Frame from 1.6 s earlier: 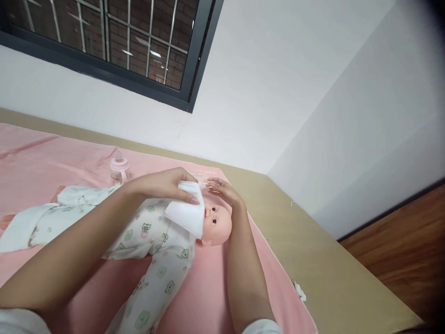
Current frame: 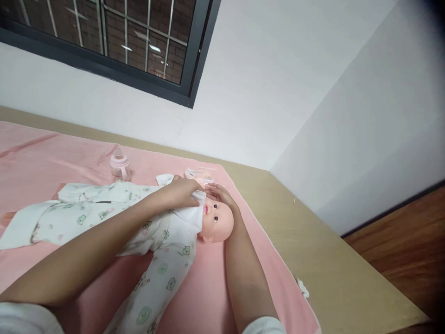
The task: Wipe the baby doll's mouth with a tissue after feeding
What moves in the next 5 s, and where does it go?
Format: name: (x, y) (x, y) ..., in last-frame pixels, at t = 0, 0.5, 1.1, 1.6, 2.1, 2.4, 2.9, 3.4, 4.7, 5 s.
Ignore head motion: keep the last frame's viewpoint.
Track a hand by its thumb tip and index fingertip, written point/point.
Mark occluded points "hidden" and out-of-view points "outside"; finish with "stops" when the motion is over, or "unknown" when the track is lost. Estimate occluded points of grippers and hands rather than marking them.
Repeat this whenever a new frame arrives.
left hand: (198, 202)/(194, 204) (195, 199)/(197, 203) (197, 198)/(204, 203) (197, 201)/(204, 206) (195, 197)/(200, 201) (197, 198)/(197, 200) (204, 214)/(194, 208) (201, 212)/(193, 208) (196, 197)/(201, 200) (199, 200)/(203, 203)

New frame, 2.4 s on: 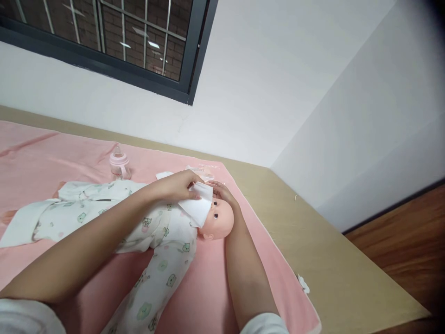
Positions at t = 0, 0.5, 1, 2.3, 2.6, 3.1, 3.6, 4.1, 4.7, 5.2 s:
white tissue: (198, 204) (197, 211) (194, 213) (197, 203) (198, 205) (200, 206) (197, 203) (188, 188) (192, 179) (187, 182)
left hand: (197, 196)/(197, 198) (204, 211)/(194, 206) (200, 209)/(193, 206) (196, 194)/(201, 197) (199, 197)/(203, 201) (202, 200)/(202, 203) (198, 195)/(201, 199) (191, 186)/(194, 176) (194, 180)/(194, 169) (176, 162)/(182, 165)
right hand: (210, 185)/(210, 182) (210, 184)/(209, 182) (209, 185)/(209, 182) (209, 185)/(210, 182) (209, 185)/(209, 183) (210, 185)/(209, 182) (210, 185)/(209, 182) (217, 173)/(214, 170) (196, 166)/(189, 170) (201, 172)/(190, 172)

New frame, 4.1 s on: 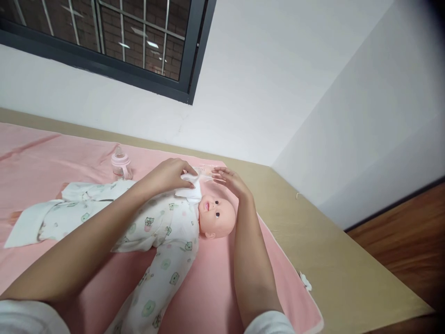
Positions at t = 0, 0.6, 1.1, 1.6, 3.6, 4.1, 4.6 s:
white tissue: (190, 187) (194, 179) (189, 181) (213, 172) (199, 171) stops
pink baby bottle: (122, 165) (122, 165) (122, 165) (122, 165) hidden (126, 154) (153, 153)
left hand: (192, 185)/(195, 175) (195, 180)/(196, 169) (177, 162)/(184, 165) (118, 152)/(112, 138) unknown
right hand: (218, 172)/(215, 169) (197, 165)/(190, 170) (203, 171)/(192, 171) (221, 167)/(216, 164) (207, 184)/(207, 179) (207, 182)/(205, 182) (207, 184)/(205, 183)

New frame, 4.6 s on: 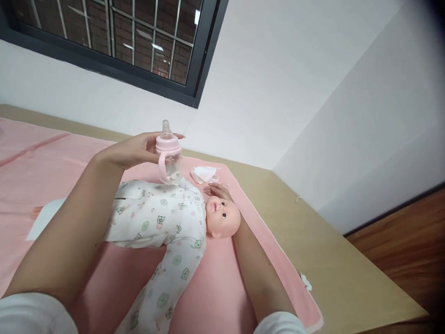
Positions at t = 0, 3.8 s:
pink baby bottle: (168, 156) (189, 184)
left hand: (173, 163)/(183, 139) (183, 185)/(196, 176)

